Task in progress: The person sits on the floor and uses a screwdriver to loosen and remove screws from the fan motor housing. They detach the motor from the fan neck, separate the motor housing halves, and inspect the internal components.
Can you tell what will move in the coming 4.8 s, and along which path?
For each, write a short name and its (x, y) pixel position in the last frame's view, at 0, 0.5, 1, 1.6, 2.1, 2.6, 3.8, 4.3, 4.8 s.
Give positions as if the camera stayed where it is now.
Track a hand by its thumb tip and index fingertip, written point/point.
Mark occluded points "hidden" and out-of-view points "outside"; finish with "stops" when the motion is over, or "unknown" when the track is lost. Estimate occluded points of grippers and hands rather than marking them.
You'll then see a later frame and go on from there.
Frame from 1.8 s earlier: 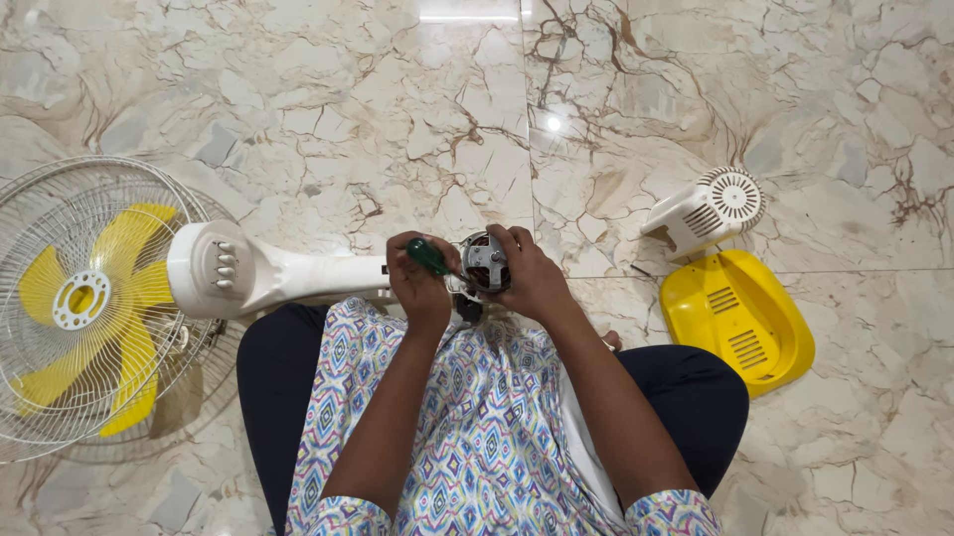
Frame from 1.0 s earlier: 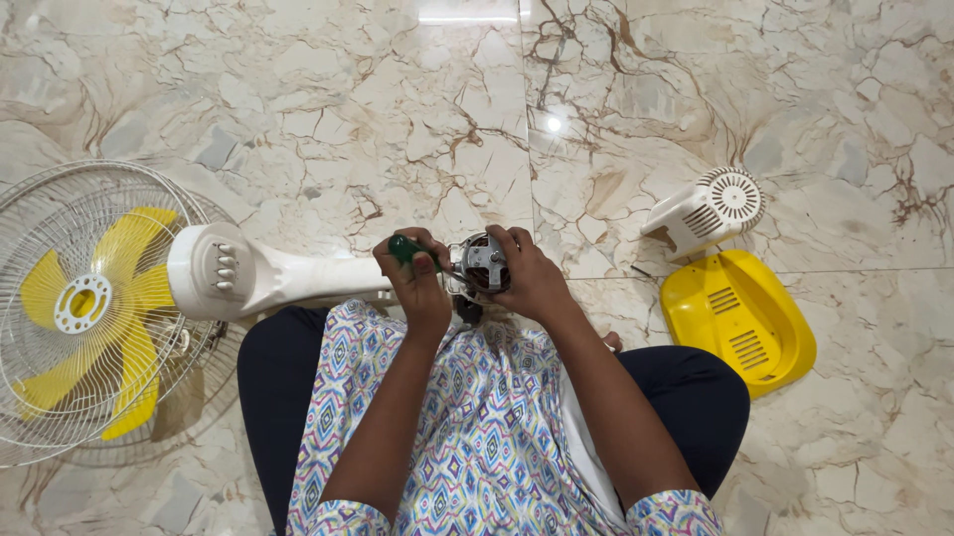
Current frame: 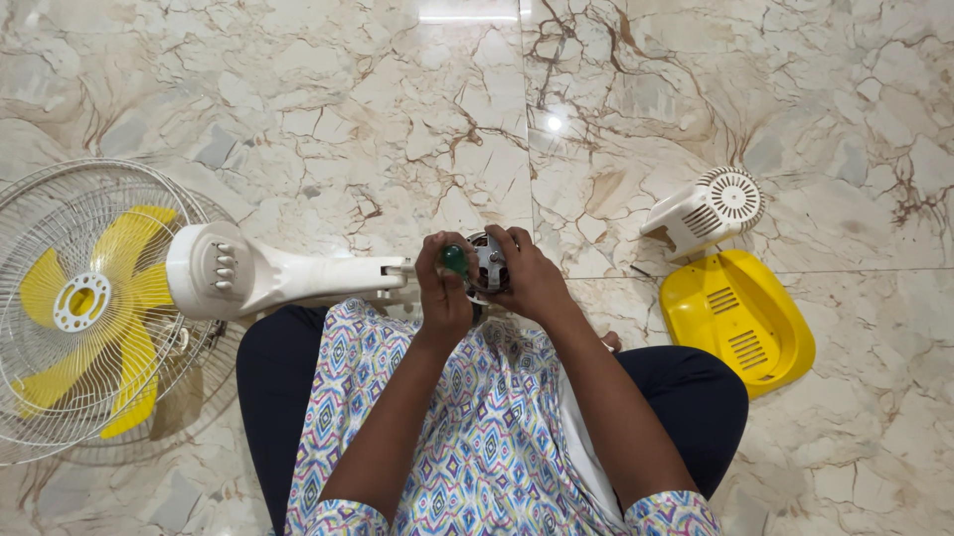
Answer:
left hand: (453, 268)/(441, 239) (459, 260)/(460, 228) (455, 262)/(452, 226) (475, 270)/(464, 248) (475, 259)/(468, 255) (467, 255)/(463, 236) (454, 258)/(468, 245) (426, 255)/(457, 247) (467, 271)/(459, 249)

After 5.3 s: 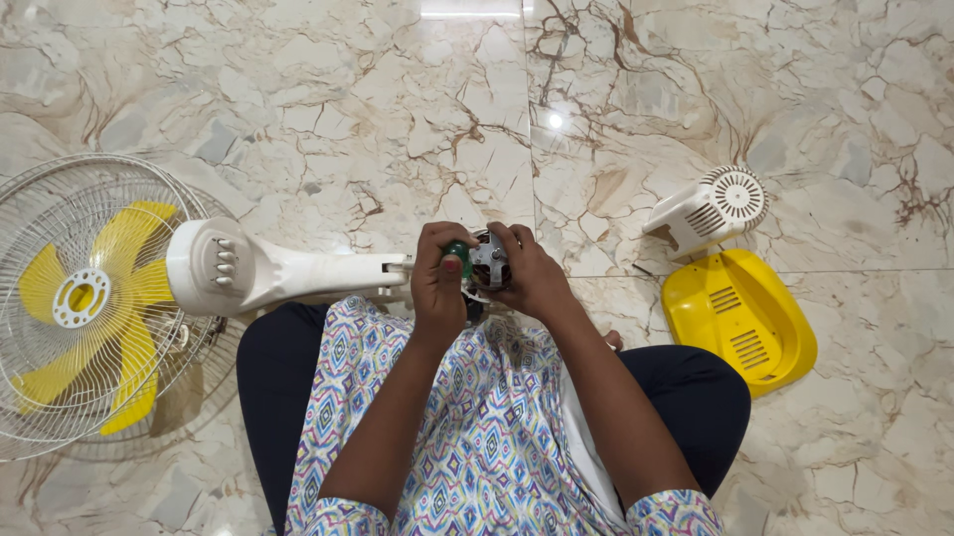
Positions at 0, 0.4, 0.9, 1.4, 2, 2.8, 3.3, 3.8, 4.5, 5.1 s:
green-handled screwdriver: (459, 258) (463, 265) (451, 265) (458, 256) (469, 264) (453, 250) (449, 252) (461, 259) (464, 252) (444, 239)
left hand: (452, 256)/(471, 243) (441, 259)/(469, 247) (468, 270)/(449, 251) (453, 255)/(468, 243) (493, 274)/(473, 246) (449, 254)/(452, 226) (466, 258)/(451, 233) (472, 267)/(470, 240) (459, 256)/(472, 240) (464, 254)/(446, 249)

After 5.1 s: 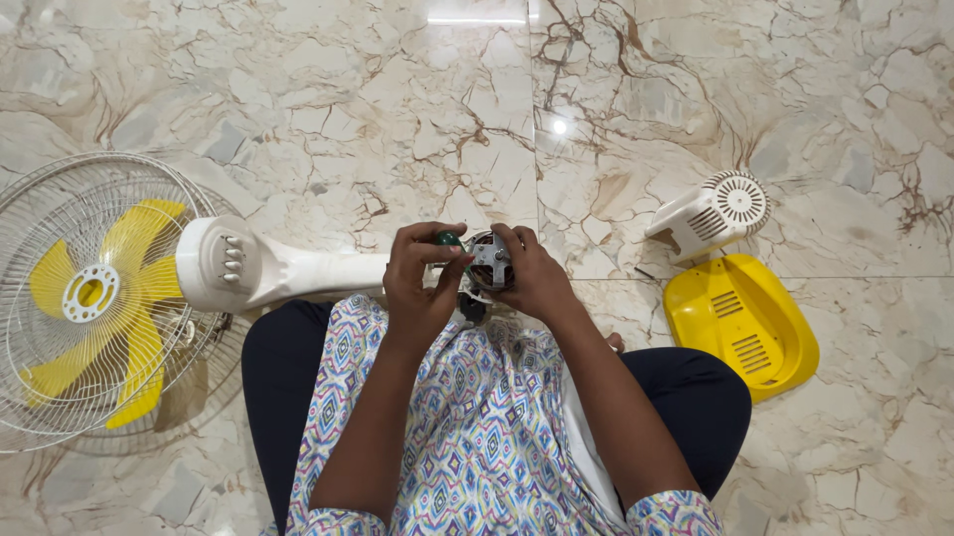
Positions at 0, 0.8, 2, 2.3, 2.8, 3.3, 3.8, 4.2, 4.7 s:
green-handled screwdriver: (449, 241) (457, 256) (461, 253) (460, 252) (463, 263) (461, 244) (452, 270) (453, 294) (445, 278)
left hand: (468, 255)/(451, 250) (478, 264)/(458, 238) (465, 267)/(464, 249) (456, 266)/(456, 243) (492, 269)/(463, 261) (464, 259)/(455, 245) (477, 268)/(450, 257) (476, 280)/(448, 282) (471, 273)/(441, 265)

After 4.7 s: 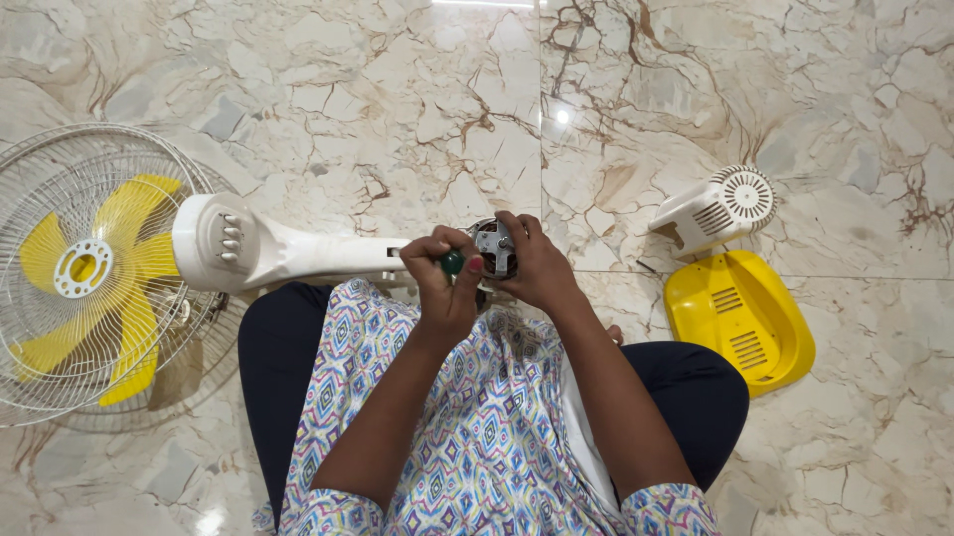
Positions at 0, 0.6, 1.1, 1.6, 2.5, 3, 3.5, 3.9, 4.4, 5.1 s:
green-handled screwdriver: (452, 264) (465, 245) (466, 240) (470, 255) (457, 251) (444, 243) (464, 238) (451, 235) (419, 260) (442, 265)
left hand: (478, 259)/(448, 249) (488, 254)/(475, 224) (473, 248)/(455, 225) (472, 263)/(472, 238) (482, 253)/(473, 242) (468, 250)/(453, 217) (471, 254)/(474, 222) (448, 241)/(458, 213) (449, 275)/(437, 254) (464, 284)/(450, 252)

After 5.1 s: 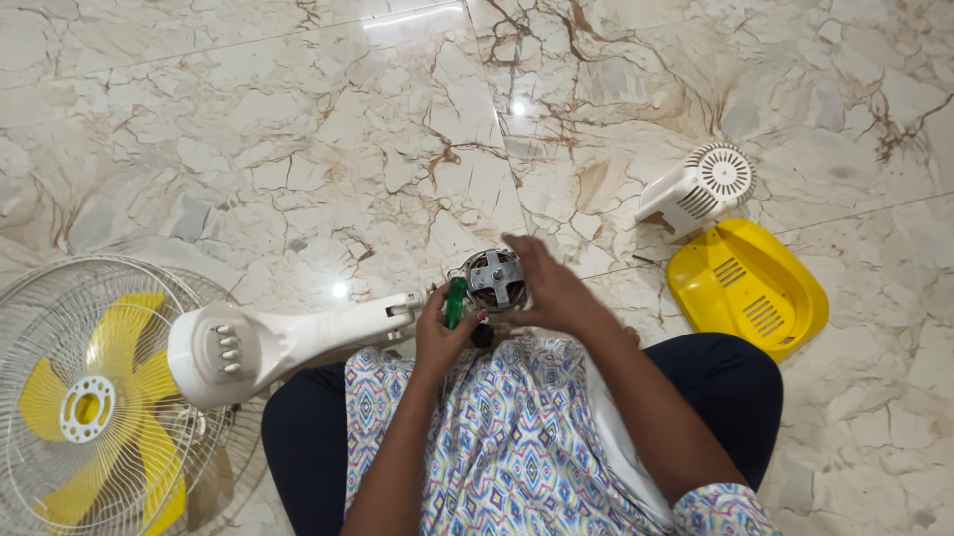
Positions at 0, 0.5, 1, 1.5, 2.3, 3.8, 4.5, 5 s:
long dark screw: (642, 259) (642, 259) (642, 259) (642, 259) (598, 243) hidden hidden hidden
right hand: (504, 320)/(507, 238) (570, 320)/(592, 267) (535, 342)/(545, 339) (578, 272)/(587, 267) (595, 251)/(601, 245) (483, 263)/(479, 256) (478, 269)/(479, 252) (517, 327)/(506, 241)

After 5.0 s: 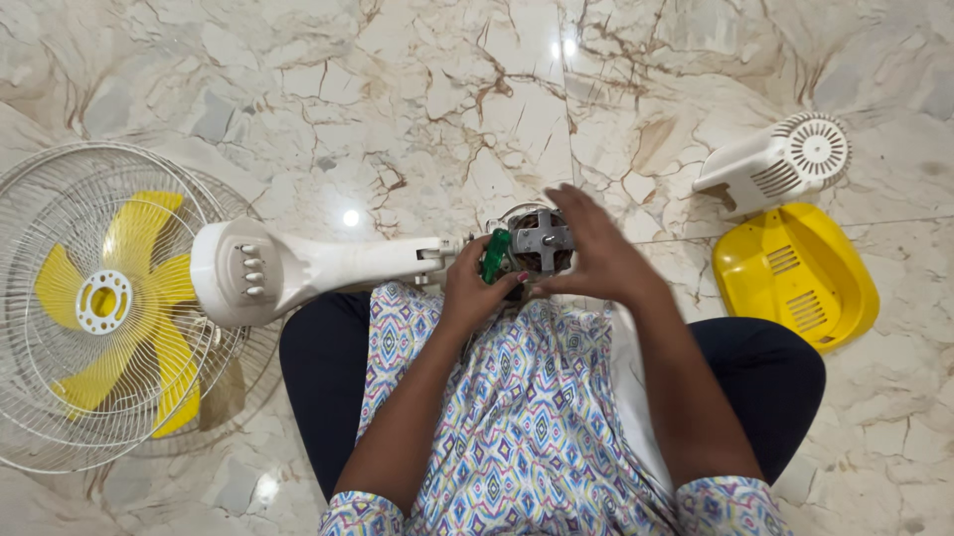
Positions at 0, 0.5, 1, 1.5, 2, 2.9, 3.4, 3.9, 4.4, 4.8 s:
green-handled screwdriver: (495, 255) (479, 248) (451, 226) (496, 191) (499, 184) (505, 188) stops
left hand: (520, 277)/(496, 239) (491, 262)/(478, 233) (451, 198)/(441, 197) (507, 167)/(502, 172) (511, 163)/(508, 168) (521, 168)/(517, 173) (518, 170)/(517, 177) (530, 170)/(526, 177) stops
right hand: (545, 289)/(551, 196) (531, 277)/(533, 199) (535, 272)/(541, 196) stops

